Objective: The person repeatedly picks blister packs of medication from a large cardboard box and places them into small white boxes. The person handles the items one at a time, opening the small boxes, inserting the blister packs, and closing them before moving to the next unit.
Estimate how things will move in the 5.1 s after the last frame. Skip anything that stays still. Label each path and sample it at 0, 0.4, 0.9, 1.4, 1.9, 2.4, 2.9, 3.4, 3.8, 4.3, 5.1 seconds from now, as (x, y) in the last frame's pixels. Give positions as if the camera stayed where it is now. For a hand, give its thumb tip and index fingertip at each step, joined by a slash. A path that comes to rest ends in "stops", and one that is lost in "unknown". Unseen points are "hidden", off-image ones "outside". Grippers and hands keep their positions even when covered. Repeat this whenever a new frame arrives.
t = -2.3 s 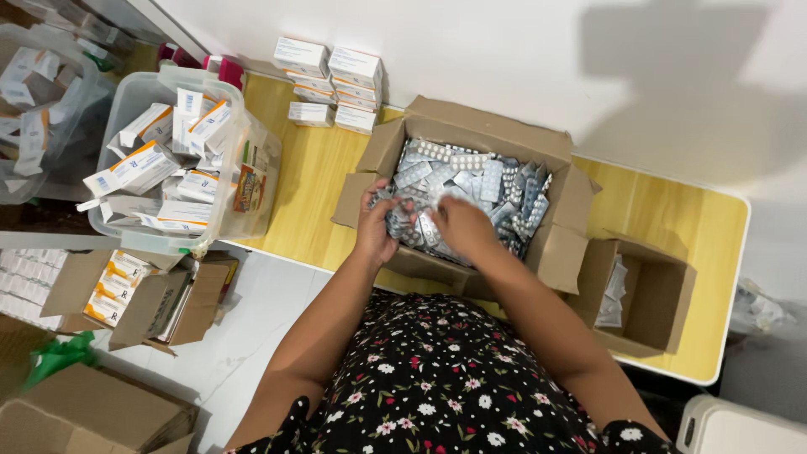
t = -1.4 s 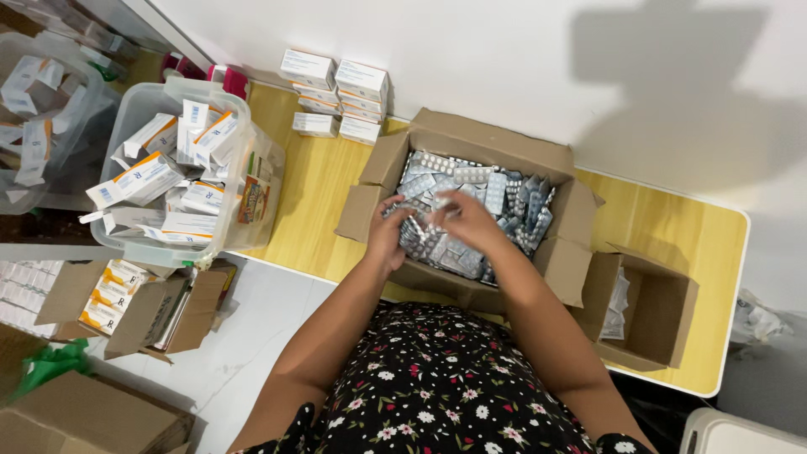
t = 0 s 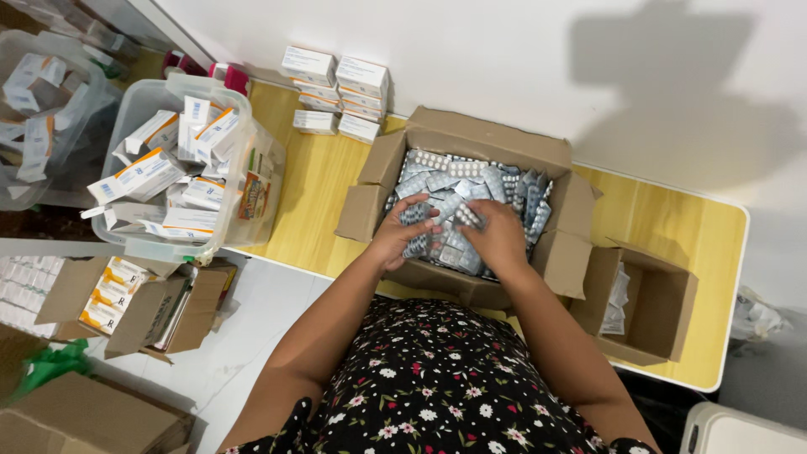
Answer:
stack of silver blister packs: (417, 227) (426, 236) (429, 242) (431, 251) (435, 253) (448, 242) (421, 225) (374, 249) (356, 239) (415, 220) (448, 260)
white and orange medicine box: (217, 131) (217, 131) (217, 131) (217, 131) (217, 131) (217, 131) (217, 131) (217, 131) (217, 131) (217, 131) (376, 161)
folded white paper leaflet: hidden hidden hidden hidden (630, 277) (637, 251) (444, 241) (388, 264) (365, 260) (421, 240) (454, 280)
left hand: (429, 222)/(427, 199) (436, 226)/(437, 204) (442, 237)/(437, 202) (441, 265)/(434, 219) (443, 272)/(444, 221) (460, 257)/(466, 216) (438, 244)/(433, 208) (372, 270)/(369, 202) (358, 245)/(334, 193) (251, 182)/(237, 164) (359, 178)/(350, 163)
right hand: (460, 228)/(470, 207) (449, 223)/(454, 221) (418, 277)/(436, 200) (433, 292)/(451, 211) (634, 282)/(643, 286) (647, 262)/(647, 260) (446, 236)/(452, 234) (389, 262)/(382, 254) (365, 258)/(359, 244) (421, 234)/(423, 219) (465, 275)/(444, 240)

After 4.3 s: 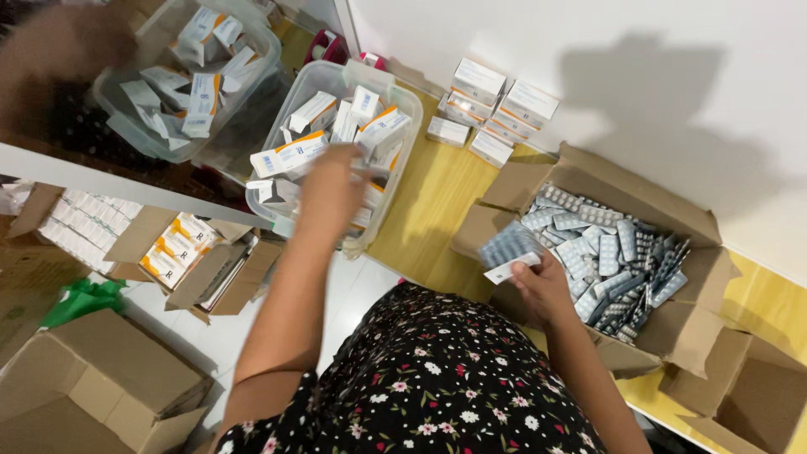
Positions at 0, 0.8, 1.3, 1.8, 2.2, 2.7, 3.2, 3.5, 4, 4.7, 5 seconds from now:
stack of silver blister packs: (509, 246) (564, 301) (598, 276) (585, 269) (574, 272) (588, 264) (560, 264) (576, 260) (600, 255) (642, 307) (675, 306)
white and orange medicine box: (383, 129) (502, 184) (537, 271) (548, 275) (547, 273) (542, 274) (538, 282) (541, 270) (567, 262) (625, 265) (639, 276)
folded white paper leaflet: (512, 267) (568, 323) (603, 293) (591, 284) (578, 287) (590, 279) (564, 279) (571, 271) (585, 258) hidden hidden
left hand: (371, 178)/(361, 157) (481, 197)/(469, 178) (530, 255)/(535, 263) (533, 276)/(556, 270) (524, 276)/(556, 267) (528, 280)/(530, 263) (530, 279)/(539, 256) (536, 285)/(538, 255) (569, 272)/(571, 244) (598, 275)/(626, 267) (619, 291)/(635, 278)
right hand: (515, 263)/(516, 247) (587, 322)/(558, 279) (615, 291)/(598, 265) (601, 279)/(586, 264) (580, 286)/(572, 265) (599, 275)/(587, 257) (560, 288)/(564, 251) (573, 266)/(575, 251) (601, 255)/(607, 248) (606, 296)/(675, 314) (641, 307)/(699, 304)

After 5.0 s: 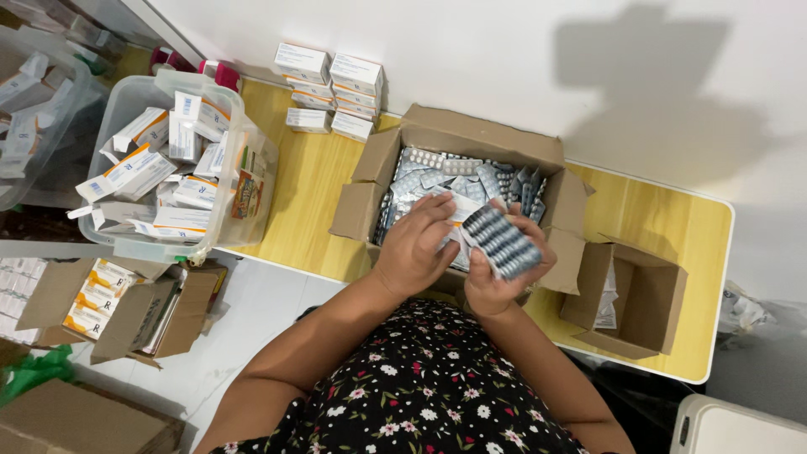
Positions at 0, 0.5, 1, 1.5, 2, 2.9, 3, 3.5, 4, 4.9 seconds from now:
stack of silver blister packs: (502, 241) (497, 253) (505, 285) (483, 208) (459, 212) hidden hidden hidden hidden hidden
white and orange medicine box: (459, 219) (461, 224) (465, 235) (443, 231) (455, 235) (469, 238) (467, 242) (464, 249) (451, 249) (309, 103)
left hand: (458, 239)/(449, 222) (458, 243)/(449, 225) (469, 261)/(448, 244) (465, 237)/(433, 196) (455, 238)/(422, 192) (458, 257)/(451, 206) (448, 255)/(456, 216) (438, 262)/(458, 236) (430, 264)/(447, 244) (325, 132)/(337, 119)
right hand: (471, 249)/(525, 234) (467, 260)/(526, 241) (470, 280)/(532, 278) (455, 242)/(492, 180) (505, 226)/(495, 171) (501, 243)/(475, 221) (505, 272)/(478, 230) (470, 240)/(475, 230) (452, 233)/(456, 231) (434, 261)/(440, 248)

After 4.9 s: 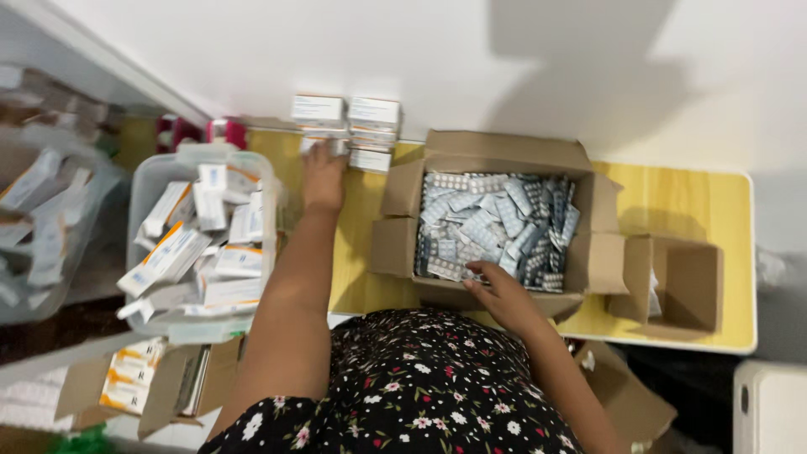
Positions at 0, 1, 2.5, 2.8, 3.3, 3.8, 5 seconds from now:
left hand: (339, 168)/(349, 154) (445, 236)/(452, 233) (436, 223)/(449, 219) (441, 239)/(435, 213) (438, 231)/(441, 210) (436, 230)/(438, 211) (438, 229)/(435, 206)
right hand: (469, 283)/(471, 269) (471, 247)/(475, 234) (476, 244)/(477, 240) (456, 262)/(457, 243) (487, 244)/(492, 240) (471, 251)/(477, 244) (442, 269)/(447, 249)

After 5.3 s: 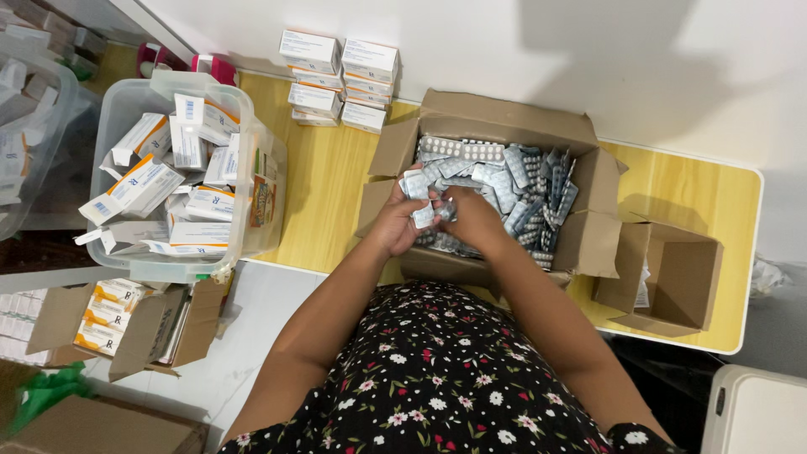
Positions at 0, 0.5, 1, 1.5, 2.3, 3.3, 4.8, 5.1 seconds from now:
stack of silver blister packs: (419, 198) (417, 196) (417, 199) (415, 195) (417, 194) (419, 196) (425, 202) (433, 214)
left hand: (425, 203)/(418, 166) (424, 193)/(417, 165) (422, 201)/(418, 171) (424, 195)/(416, 167) (430, 199)/(417, 170) (432, 197)/(418, 174) (426, 198)/(427, 185) (444, 218)/(443, 193)
right hand: (441, 225)/(447, 200) (423, 221)/(429, 206) (450, 220)/(460, 217) (428, 225)/(426, 217) (486, 182)/(482, 181) (464, 229)/(477, 220) (447, 219)/(448, 211) (426, 254)/(446, 204)

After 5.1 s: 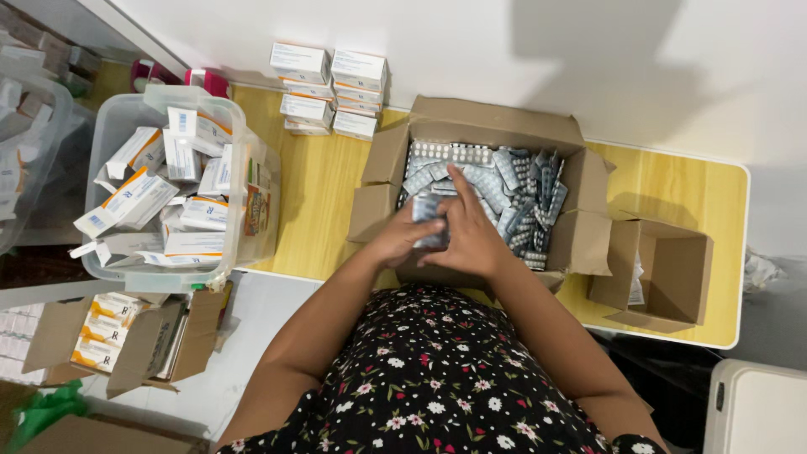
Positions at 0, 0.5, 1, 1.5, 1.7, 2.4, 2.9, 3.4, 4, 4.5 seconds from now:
stack of silver blister packs: (430, 219) (449, 221) (442, 231) (449, 230) (452, 234) (483, 244) (478, 241) (471, 231) (417, 224) (409, 228)
folded white paper leaflet: hidden hidden hidden hidden hidden hidden (626, 249) (621, 216) (447, 230) (414, 232)
left hand: (441, 224)/(439, 199) (434, 219)/(447, 210) (444, 227)/(444, 206) (463, 242)/(449, 218) (461, 245)/(446, 218) (495, 268)/(493, 214) (494, 257)/(485, 210) (488, 242)/(488, 216) (436, 228)/(428, 202) (420, 253)/(370, 187)
right hand: (423, 259)/(442, 210) (435, 249)/(450, 185) (430, 270)/(444, 190) (432, 278)/(458, 192) (440, 275)/(467, 196) (471, 286)/(522, 218) (625, 256)/(635, 252) (631, 230)/(646, 229) (448, 230)/(456, 221) (396, 243)/(392, 210)

